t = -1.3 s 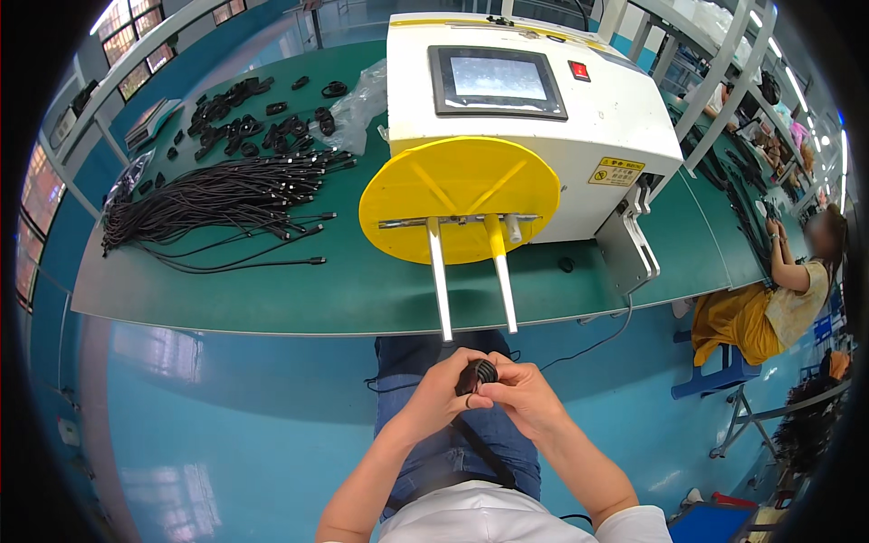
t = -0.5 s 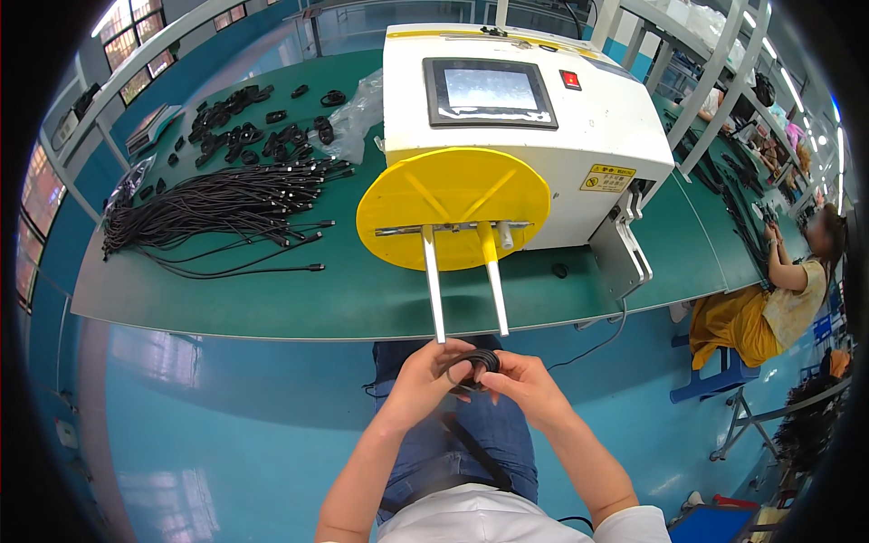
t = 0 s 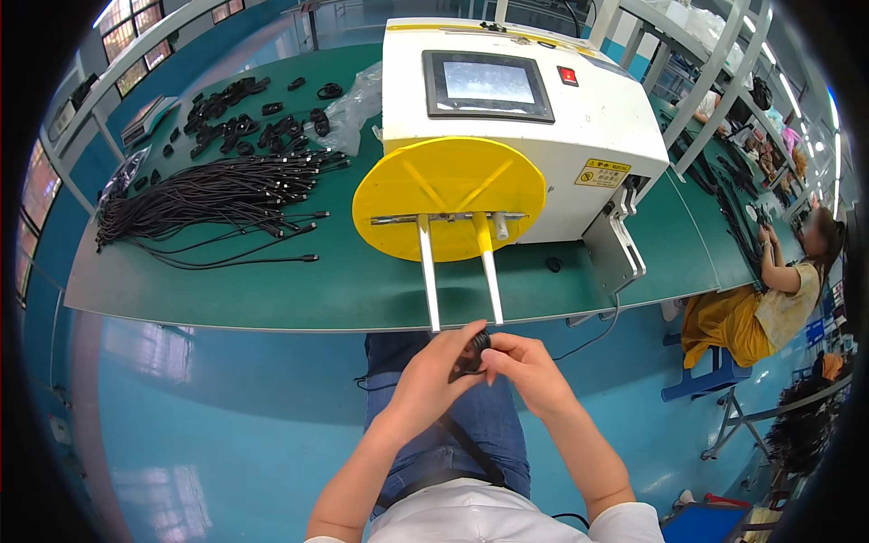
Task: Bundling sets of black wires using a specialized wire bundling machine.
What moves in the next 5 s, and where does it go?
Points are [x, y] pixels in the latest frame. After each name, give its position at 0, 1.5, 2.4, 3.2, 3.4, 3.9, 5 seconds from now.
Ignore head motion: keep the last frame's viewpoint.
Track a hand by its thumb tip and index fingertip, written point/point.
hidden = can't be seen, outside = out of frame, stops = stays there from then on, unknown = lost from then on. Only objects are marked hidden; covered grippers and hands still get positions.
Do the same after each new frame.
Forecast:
coiled black cable: [471, 353] [454, 373] [441, 362] [459, 376] [457, 378] [441, 384] [427, 367]
left hand: [477, 379]/[481, 322] [450, 375]/[459, 325] [452, 364]/[444, 327] [473, 405]/[466, 338] [469, 405]/[466, 345] [461, 404]/[452, 355] [413, 355]/[422, 325]
right hand: [485, 358]/[473, 352] [470, 351]/[470, 342] [460, 387]/[460, 355] [471, 378]/[460, 346] [468, 383]/[458, 352] [451, 386]/[441, 362] [470, 367]/[464, 349]

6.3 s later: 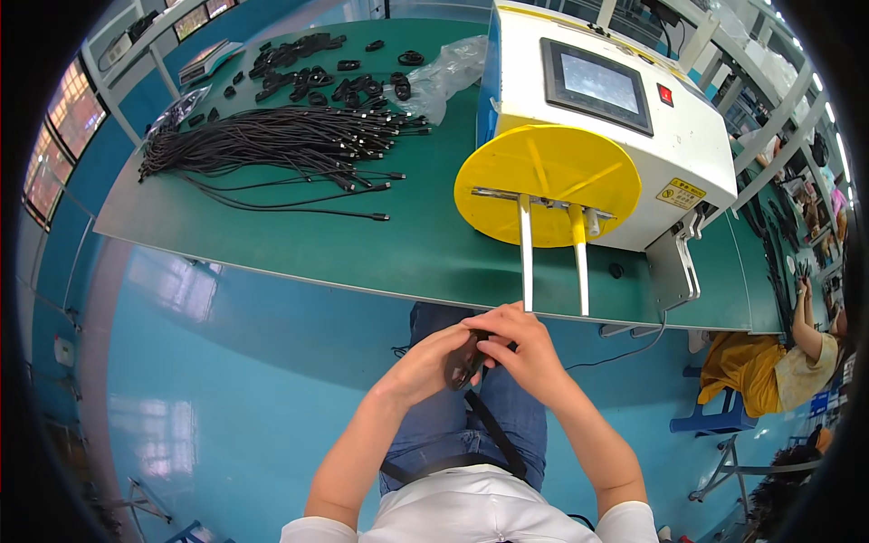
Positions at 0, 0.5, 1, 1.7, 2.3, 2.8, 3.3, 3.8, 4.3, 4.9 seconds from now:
coiled black cable: [466, 360] [467, 334] [474, 346] [471, 350] [473, 337] [451, 354] [423, 290] [408, 288] [411, 287] [404, 282]
left hand: [460, 323]/[489, 328] [449, 331]/[461, 331] [455, 336]/[458, 338] [457, 336]/[468, 313] [463, 337]/[472, 303] [438, 356]/[447, 306] [387, 291]/[399, 266] [393, 296]/[385, 254] [415, 307]/[389, 252] [396, 297]/[390, 256]
right hand: [485, 345]/[474, 310] [494, 339]/[483, 316] [491, 361]/[471, 326] [488, 373]/[472, 330] [475, 376]/[490, 316] [462, 396]/[453, 320] [446, 325]/[450, 282] [434, 322]/[429, 278] [435, 317]/[431, 273] [434, 296]/[415, 280]

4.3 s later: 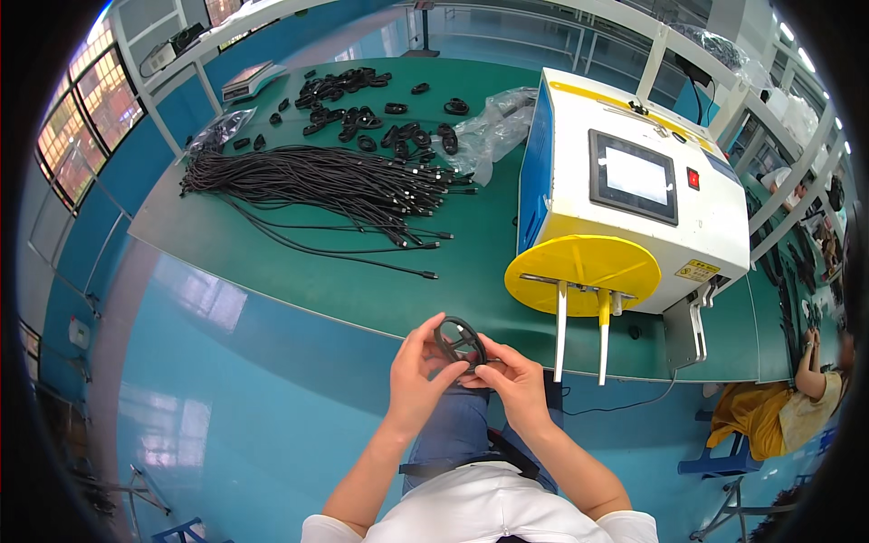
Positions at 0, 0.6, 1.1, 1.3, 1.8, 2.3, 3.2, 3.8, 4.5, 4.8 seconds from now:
coiled black cable: [460, 345] [454, 337] [435, 309] [431, 285] [453, 322] [467, 335] [481, 316] [473, 325] [438, 316] [438, 260]
left hand: [463, 363]/[444, 315] [446, 352]/[442, 313] [436, 320]/[417, 293] [436, 298]/[418, 275] [452, 335]/[441, 292] [460, 349]/[454, 307] [464, 334]/[461, 308] [469, 351]/[461, 306] [422, 293]/[447, 288] [421, 232]/[444, 233]
right hand: [478, 371]/[478, 333] [478, 353]/[461, 335] [503, 349]/[496, 335] [508, 351]/[503, 336] [469, 312]/[459, 292] [471, 333]/[470, 306] [484, 310]/[479, 290] [487, 312]/[472, 293] [497, 331]/[496, 315] [496, 337]/[494, 319]

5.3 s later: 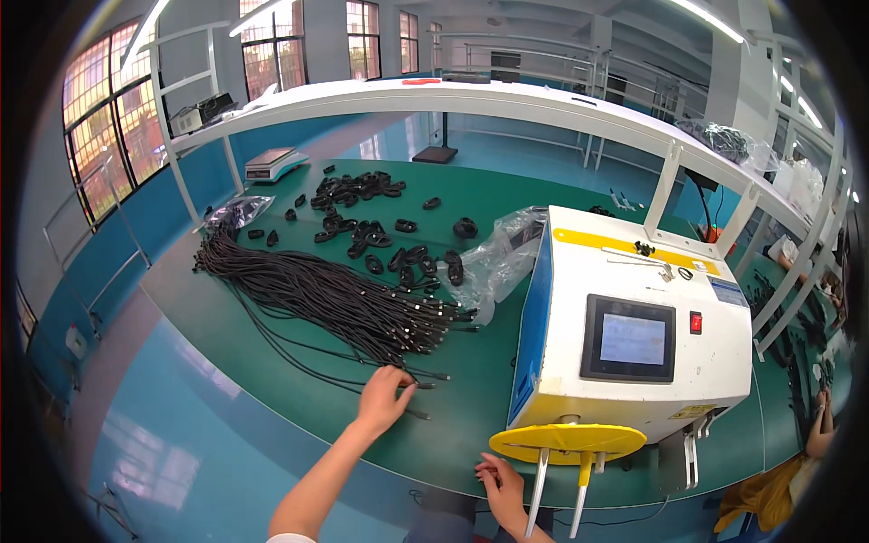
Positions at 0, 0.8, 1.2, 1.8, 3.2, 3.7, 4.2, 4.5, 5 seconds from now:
bunch of long black cables: [323, 292] [323, 292] [323, 292] [316, 291] [309, 353] [315, 369] [305, 364] [311, 363] [316, 367]
single long black cable: [319, 377] [296, 399] [303, 405] hidden hidden hidden hidden [376, 434] [344, 413]
left hand: [414, 387]/[410, 382] [353, 436]/[343, 434] [356, 435]/[349, 431] [346, 388]/[318, 363] [300, 293]/[296, 284] [271, 318]/[265, 318] [291, 370]/[297, 361] [325, 396]/[331, 387] [339, 402]/[336, 398]
right hand: [484, 473]/[483, 456] [377, 448]/[378, 426] [383, 435]/[381, 433] [332, 299]/[354, 272] [346, 411]/[340, 358] [356, 411]/[341, 365] [345, 438]/[333, 400] outside/[414, 535] outside

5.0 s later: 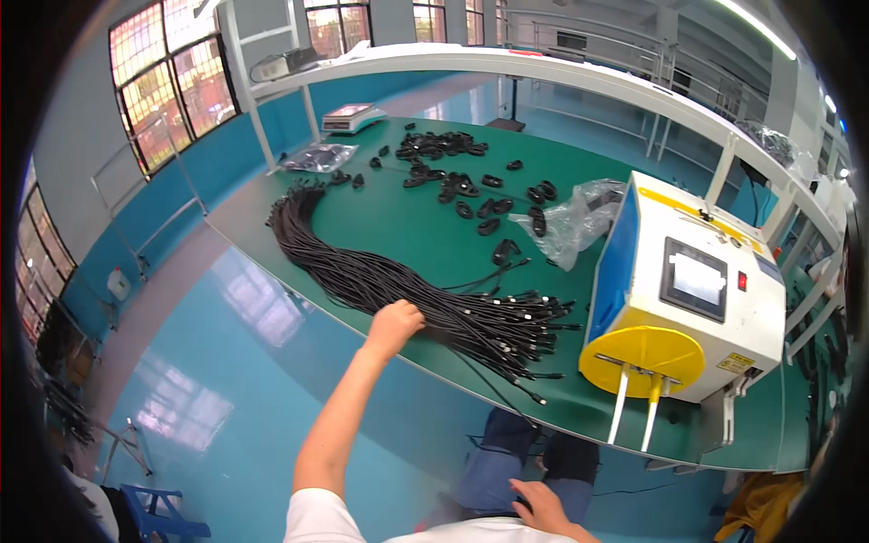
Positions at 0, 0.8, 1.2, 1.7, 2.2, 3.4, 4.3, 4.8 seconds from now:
single long black cable: [428, 335] [395, 359] [372, 354] [510, 420] [611, 354] [553, 368] [553, 364] [566, 367]
left hand: [421, 327]/[419, 322] [428, 382]/[426, 376] [375, 362]/[378, 370] [599, 446]/[604, 440] [629, 363]/[628, 357] [532, 368]/[539, 364] stops
right hand: [512, 505]/[512, 482] [487, 434]/[486, 404] [448, 368]/[453, 365] [628, 459]/[630, 452] [634, 397]/[643, 391] [648, 390]/[646, 383] [649, 406]/[645, 402] [645, 413]/[641, 409]

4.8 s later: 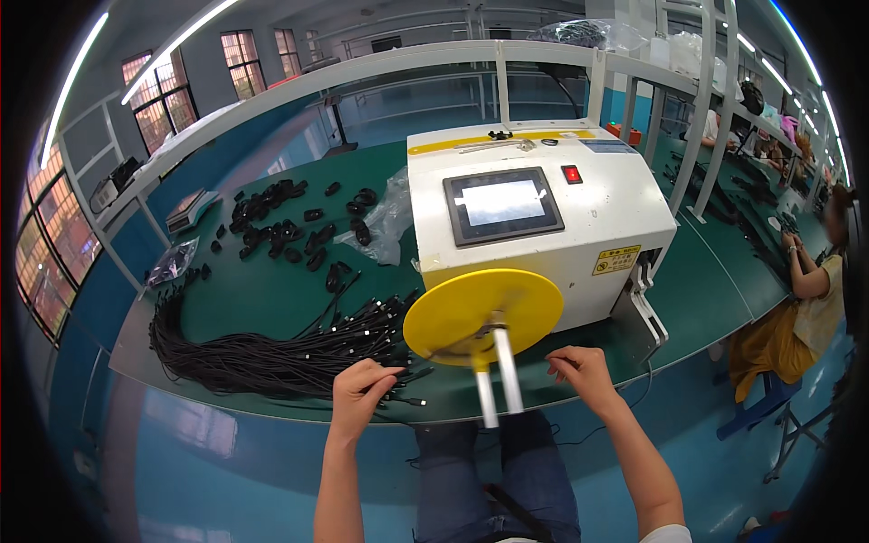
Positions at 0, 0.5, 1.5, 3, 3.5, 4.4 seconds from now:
single long black cable: [421, 361] [489, 349] [495, 359] [493, 361] [492, 347] [478, 352]
left hand: [394, 378]/[396, 366] [419, 393]/[424, 374] [509, 418]/[525, 396] [471, 415]/[469, 409] [471, 493]/[476, 481] [440, 382]/[456, 374]

